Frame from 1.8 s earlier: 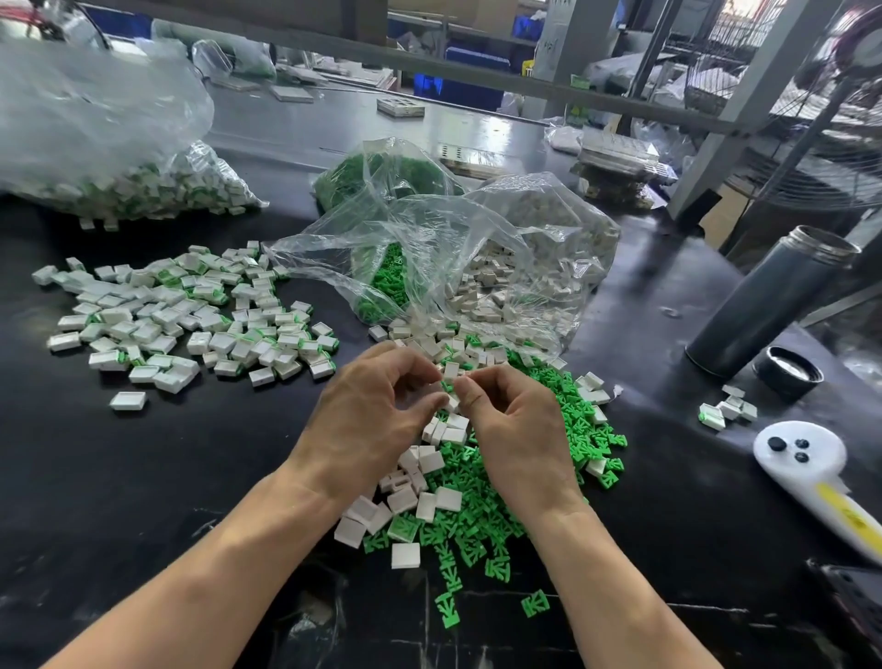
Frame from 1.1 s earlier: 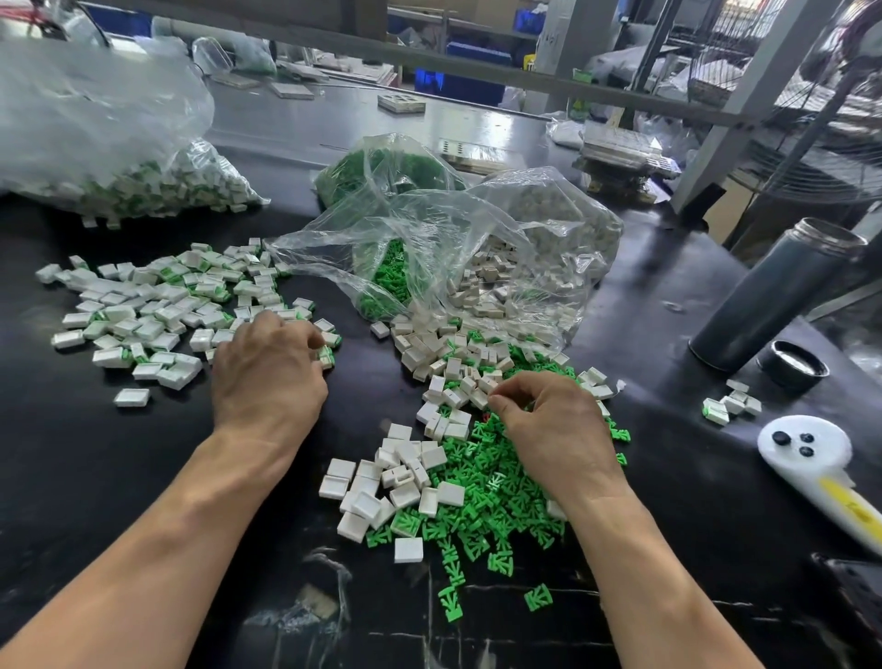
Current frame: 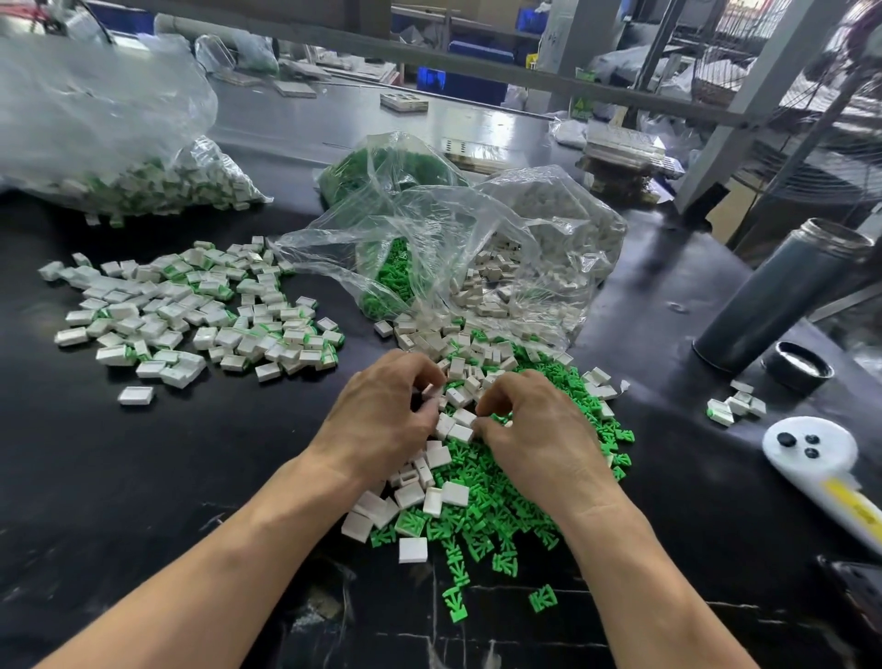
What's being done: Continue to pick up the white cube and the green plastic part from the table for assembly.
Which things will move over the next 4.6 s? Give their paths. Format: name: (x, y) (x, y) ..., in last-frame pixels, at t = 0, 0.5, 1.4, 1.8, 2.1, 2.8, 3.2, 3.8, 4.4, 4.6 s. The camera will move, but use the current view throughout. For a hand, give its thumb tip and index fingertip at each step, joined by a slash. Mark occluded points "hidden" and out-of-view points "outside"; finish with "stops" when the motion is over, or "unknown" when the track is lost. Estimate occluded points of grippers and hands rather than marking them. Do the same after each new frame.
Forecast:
small white plastic cube: (429, 393) (427, 360) (451, 371) (449, 376) (446, 385) (448, 376) (446, 386) (449, 393) (454, 378) (455, 384)
green plastic clip: hidden (473, 369) (467, 368) (463, 373) (456, 385) (457, 376) (453, 390) (456, 393) hidden hidden
left hand: (446, 391)/(447, 379) (431, 367)/(445, 340) (438, 369)/(462, 359) (437, 372)/(459, 364) (445, 382)/(453, 369) (452, 373)/(450, 373) (447, 387)/(449, 388) (448, 395)/(453, 394) (444, 383)/(452, 386) (447, 385)/(454, 388)
right hand: (470, 415)/(482, 411) (472, 378)/(474, 360) (467, 377)/(472, 368) (464, 383)/(463, 371) (459, 389)/(458, 381) (462, 383)/(462, 385) (459, 396)/(461, 400) (461, 402)/(462, 407) (461, 384)/(459, 393) (463, 389)/(459, 397)

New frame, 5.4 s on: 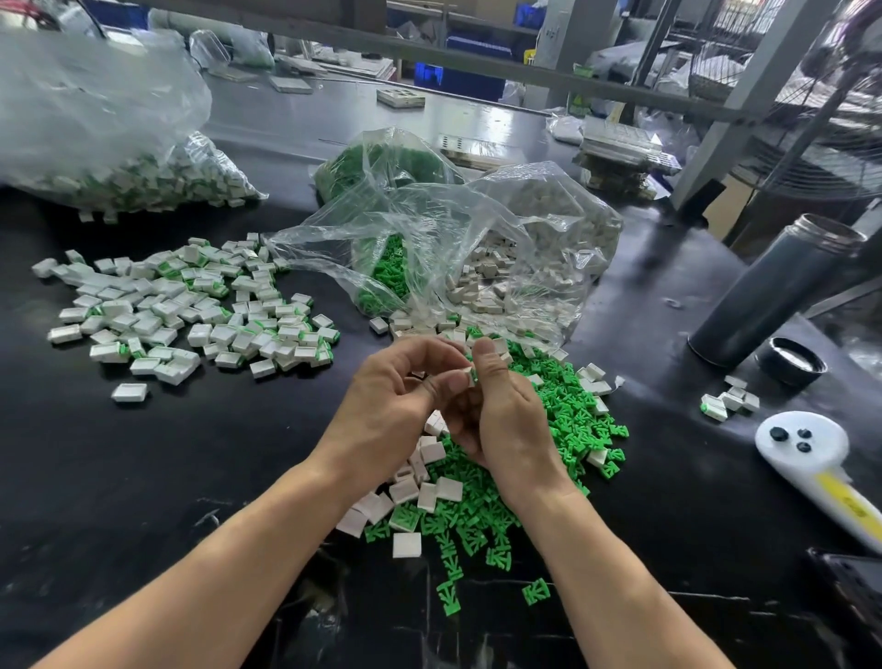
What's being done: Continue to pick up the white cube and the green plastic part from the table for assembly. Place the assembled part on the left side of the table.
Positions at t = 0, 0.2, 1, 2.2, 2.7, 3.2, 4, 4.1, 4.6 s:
small white plastic cube: (466, 372) (463, 374) (469, 375) (447, 360) (447, 373) (444, 377) hidden hidden hidden
green plastic clip: (474, 375) hidden hidden (451, 354) (454, 367) hidden hidden hidden hidden
left hand: (461, 379)/(466, 377) (464, 382)/(468, 377) (473, 387)/(474, 378) (447, 364)/(445, 354) (458, 387)/(454, 369) (457, 384)/(457, 369) (360, 357)/(353, 344) (344, 352)/(340, 341) (341, 349)/(347, 333)
right hand: (479, 332)/(429, 392) (477, 334)/(427, 391) (488, 344)/(431, 394) (468, 344)/(457, 360) (460, 365)/(459, 378) (458, 362)/(454, 375) (485, 364)/(486, 385) (487, 368)/(488, 385) (478, 399)/(486, 400)

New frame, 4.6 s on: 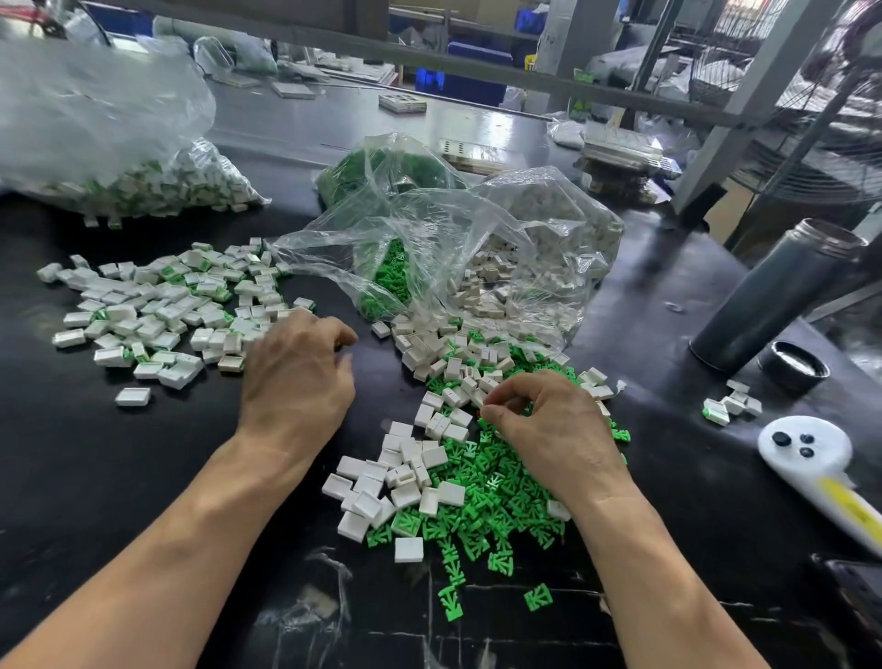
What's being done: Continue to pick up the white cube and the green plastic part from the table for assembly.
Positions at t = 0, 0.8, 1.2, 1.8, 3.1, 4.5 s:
small white plastic cube: hidden (434, 405) (436, 407) (449, 395) (450, 381) (445, 385)
green plastic clip: hidden hidden hidden (472, 373) (462, 377) (455, 385)
left hand: (343, 353)/(349, 338) (436, 398)/(426, 396) (445, 412)/(426, 409) (460, 404)/(447, 392) (455, 390)/(457, 379) (446, 392)/(452, 388)
right hand: (480, 404)/(488, 405) (473, 410)/(482, 411) (491, 376)/(494, 377) (480, 379)/(476, 370) (465, 381)/(462, 380) (455, 392)/(455, 396)

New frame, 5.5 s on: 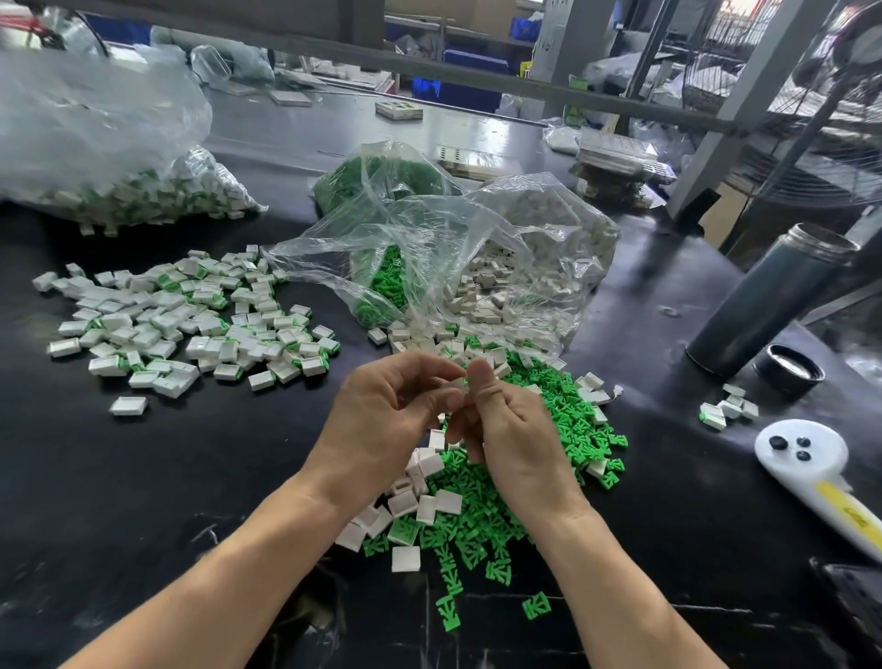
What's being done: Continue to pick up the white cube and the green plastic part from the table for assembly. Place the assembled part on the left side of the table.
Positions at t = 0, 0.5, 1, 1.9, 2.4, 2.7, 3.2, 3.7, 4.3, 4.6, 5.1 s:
small white plastic cube: (459, 383) (461, 387) (468, 393) (470, 392) (466, 387) (445, 371) (442, 387) (397, 382) (349, 377) (326, 375) (326, 375)
green plastic clip: (465, 389) (473, 387) (476, 392) hidden hidden (449, 368) (451, 378) (408, 377) (360, 375) (338, 374) (338, 374)
left hand: (455, 396)/(464, 381) (467, 396)/(468, 386) (477, 400)/(473, 390) (484, 402)/(479, 398) (477, 396)/(472, 391) (448, 380)/(442, 373) (456, 398)/(449, 380) (346, 367)/(343, 361) (414, 397)/(411, 391) (442, 405)/(439, 398) (435, 405)/(421, 399)
right hand: (477, 350)/(441, 417) (489, 343)/(434, 418) (483, 346)/(431, 413) (493, 360)/(432, 379) (490, 344)/(426, 378) (462, 366)/(455, 376) (456, 378)/(453, 387) (467, 376)/(467, 395) (476, 394)/(480, 405) (472, 420)/(481, 418) (455, 446)/(454, 434)

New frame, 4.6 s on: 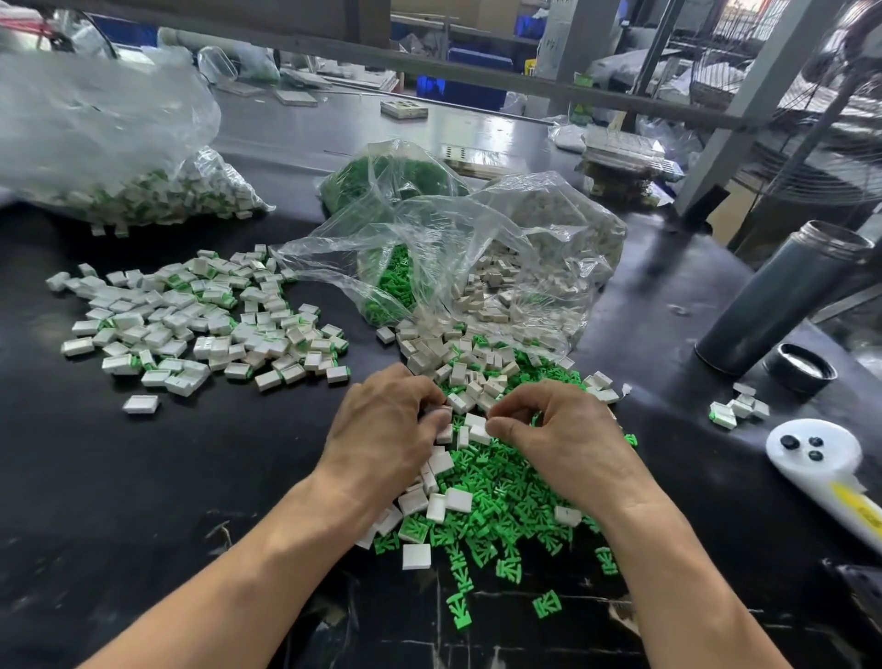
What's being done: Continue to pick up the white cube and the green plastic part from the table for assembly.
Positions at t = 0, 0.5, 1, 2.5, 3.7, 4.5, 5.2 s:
small white plastic cube: (442, 414) (434, 406) (424, 388) (455, 373) (463, 376) (463, 384) (461, 390)
left hand: (451, 404)/(448, 397) (444, 404)/(430, 398) (434, 386)/(433, 374) (456, 380)/(467, 350) (464, 375)/(460, 377) (465, 392)/(461, 389) (462, 396)/(464, 393)
right hand: (481, 418)/(490, 416) (465, 445)/(463, 433) (460, 431)/(457, 420) (483, 374)/(483, 368) (478, 377)/(478, 382) (475, 389)/(470, 388) (466, 397)/(468, 395)

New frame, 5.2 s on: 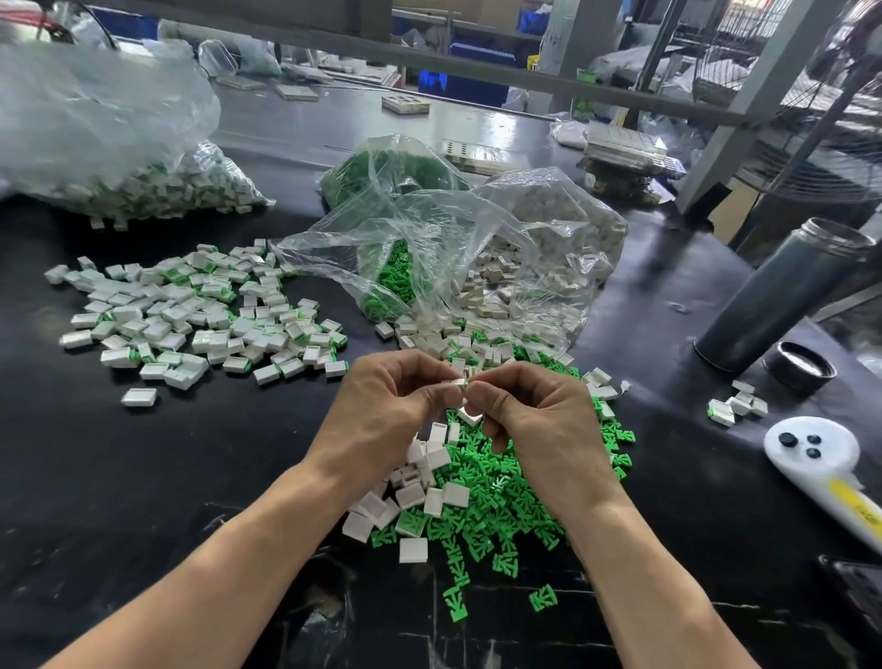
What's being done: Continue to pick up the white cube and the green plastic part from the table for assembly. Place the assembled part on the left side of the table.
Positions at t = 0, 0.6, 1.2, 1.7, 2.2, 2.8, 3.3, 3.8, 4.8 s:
small white plastic cube: (459, 385) (457, 388) (462, 370) (483, 392) (484, 390) (481, 390) (459, 371) (457, 379) hidden
left hand: (460, 391)/(462, 388) (455, 393)/(460, 390) (463, 374)/(464, 368) (493, 403)/(488, 390) (493, 399)/(491, 393) (490, 397)/(488, 393) (463, 376)/(459, 366) (472, 394)/(461, 377) (386, 377)/(385, 379)
right hand: (464, 392)/(466, 390) (463, 398)/(462, 392) (493, 356)/(463, 376) (494, 348)/(450, 396) (495, 357)/(446, 391) (496, 356)/(438, 376) (477, 358)/(468, 368) (471, 373)/(467, 382) (465, 421)/(468, 420)

